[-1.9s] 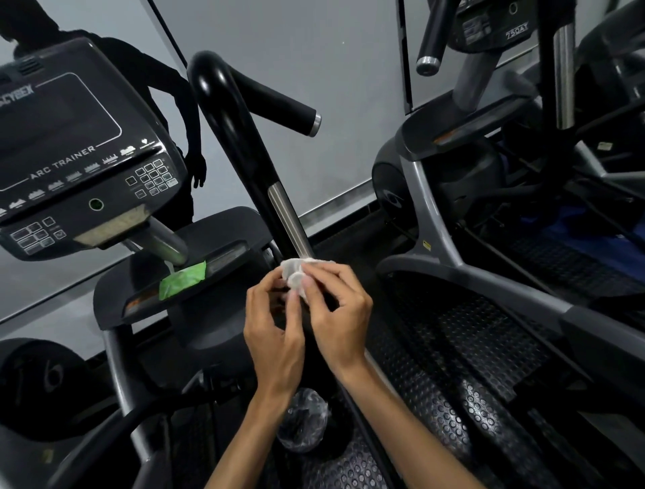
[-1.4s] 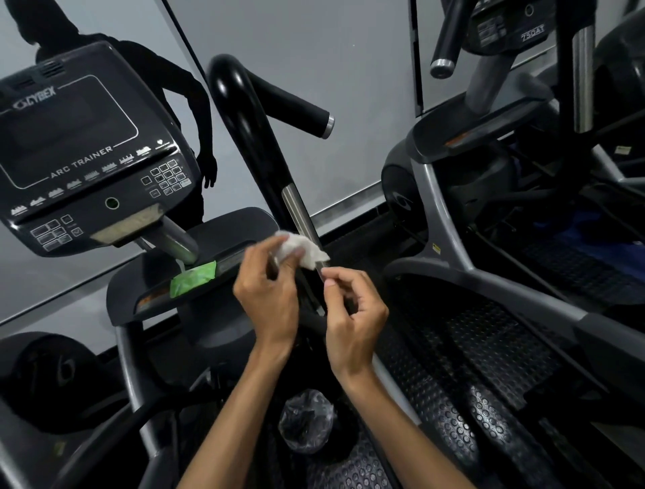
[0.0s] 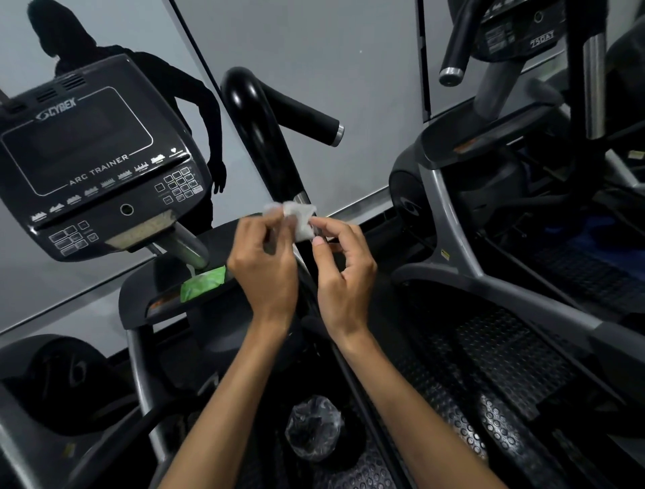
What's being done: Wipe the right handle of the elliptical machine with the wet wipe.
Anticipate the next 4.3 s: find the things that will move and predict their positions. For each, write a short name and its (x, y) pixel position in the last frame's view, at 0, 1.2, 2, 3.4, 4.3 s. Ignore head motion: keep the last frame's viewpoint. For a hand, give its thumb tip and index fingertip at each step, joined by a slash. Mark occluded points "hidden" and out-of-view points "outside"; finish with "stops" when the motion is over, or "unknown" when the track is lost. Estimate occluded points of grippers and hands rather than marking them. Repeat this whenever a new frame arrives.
white wet wipe: (296, 218) (297, 230) (306, 239) (299, 232) (305, 258)
left hand: (286, 216)/(282, 225) (297, 236)/(291, 234) (309, 248)/(304, 240) (295, 241)/(293, 234) (303, 269)/(304, 265)
right hand: (321, 240)/(313, 221) (319, 243)/(313, 230) (332, 244)/(323, 231) (331, 252)/(322, 239) (327, 256)/(319, 246)

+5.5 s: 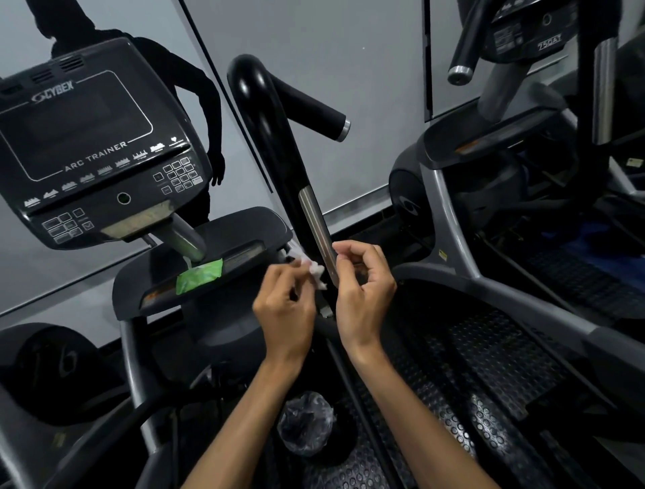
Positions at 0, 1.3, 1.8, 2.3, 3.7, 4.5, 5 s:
white wet wipe: (308, 267) (316, 261) (326, 292) (319, 295) (354, 277) (352, 277) (342, 251)
left hand: (304, 272)/(308, 272) (318, 270)/(315, 261) (326, 298)/(325, 291) (319, 295)/(318, 294) (296, 256)/(299, 241) (293, 223)/(282, 183) (290, 221)/(284, 185)
right hand: (344, 256)/(333, 246) (351, 285)/(339, 258) (361, 279)/(342, 256) (364, 278)/(344, 255) (350, 275)/(346, 264) (348, 272)/(343, 261) (336, 248)/(332, 239)

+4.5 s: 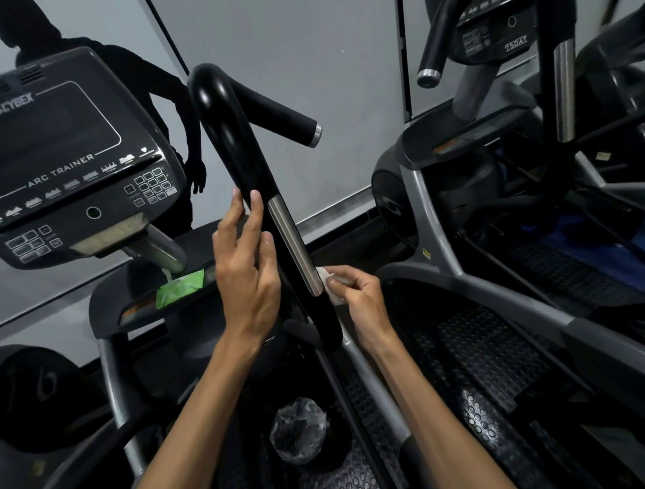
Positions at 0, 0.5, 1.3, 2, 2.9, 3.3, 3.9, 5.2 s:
white wet wipe: (330, 284) (318, 259) (313, 252) (315, 245) (300, 215) (302, 216) (308, 224) (247, 207)
left hand: (264, 234)/(250, 194) (261, 232)/(252, 195) (261, 230)/(255, 195) (257, 228)/(253, 194) (255, 230)/(253, 195) (256, 231)/(256, 195) (270, 236)/(265, 210) (251, 215)/(246, 209)
right hand: (326, 279)/(320, 269) (312, 256)/(308, 246) (304, 246)/(299, 244) (299, 236)/(297, 232) (291, 214)/(286, 207) (285, 200)/(280, 201) (308, 212)/(302, 208) (290, 227)/(285, 214)

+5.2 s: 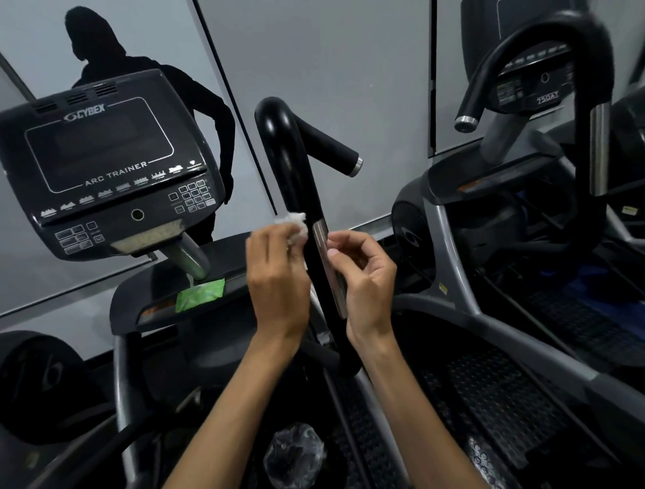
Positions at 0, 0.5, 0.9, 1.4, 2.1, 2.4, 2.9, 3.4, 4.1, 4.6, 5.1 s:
white wet wipe: (293, 227) (286, 231) (285, 231) (289, 236) (300, 275) (302, 280) (304, 282) (300, 266) (306, 275) (297, 257) (300, 267)
left hand: (296, 234)/(292, 228) (285, 225)/(287, 217) (284, 226)/(285, 215) (291, 229)/(294, 219) (304, 269)/(306, 258) (309, 276)/(310, 265) (308, 274)/(307, 261) (301, 256)/(292, 239) (309, 274)/(301, 259) (299, 260)/(292, 234) (304, 268)/(305, 251)
right hand: (331, 250)/(330, 237) (326, 235)/(322, 221) (312, 228)/(306, 193) (314, 222)/(309, 187) (339, 221)/(322, 197) (351, 221)/(322, 198) (352, 227)/(318, 203) (348, 226)/(319, 206) (350, 250)/(327, 231) (352, 245)/(328, 228) (355, 244)/(335, 226)

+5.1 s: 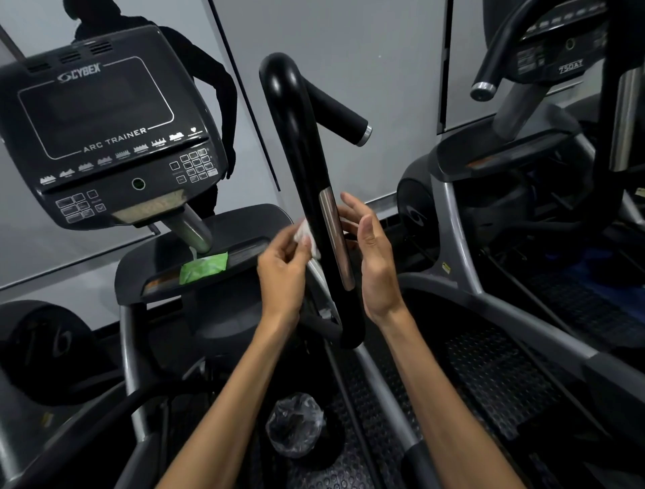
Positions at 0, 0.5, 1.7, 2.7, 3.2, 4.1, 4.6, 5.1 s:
white wet wipe: (305, 238) (314, 255) (315, 238) (318, 269) (313, 248) (311, 234) (308, 246) (320, 281)
left hand: (309, 239)/(310, 222) (315, 244)/(317, 237) (317, 238)/(314, 232) (316, 256)/(323, 255) (315, 244)/(300, 224) (316, 235)/(300, 213) (310, 244)/(326, 241) (323, 273)/(337, 285)
right hand: (363, 214)/(342, 197) (364, 214)/(342, 197) (358, 213)/(340, 201) (369, 217)/(343, 206) (371, 218)/(345, 214) (372, 224)/(347, 222) (372, 227)/(348, 223) (378, 227)/(353, 222)

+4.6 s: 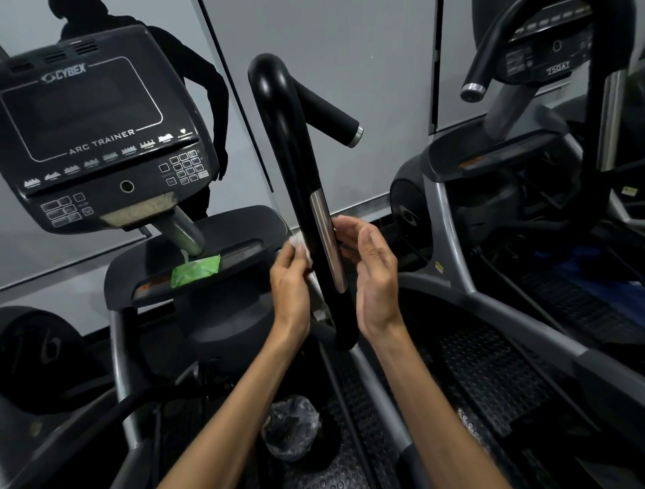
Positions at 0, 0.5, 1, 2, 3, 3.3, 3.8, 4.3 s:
white wet wipe: (300, 249) (313, 284) (321, 295) (316, 251) (306, 243) (316, 244) (301, 250) (287, 216)
left hand: (302, 247)/(318, 243) (316, 275)/(329, 287) (325, 293)/(325, 287) (321, 266)/(312, 242) (308, 255)/(299, 233) (315, 261)/(313, 238) (298, 239)/(306, 260) (296, 223)/(303, 212)
right hand: (363, 229)/(340, 225) (370, 229)/(345, 224) (371, 238)/(346, 233) (361, 240)/(347, 234) (354, 245)/(344, 238) (354, 245)/(343, 237) (356, 246)/(342, 239) (364, 238)/(348, 232)

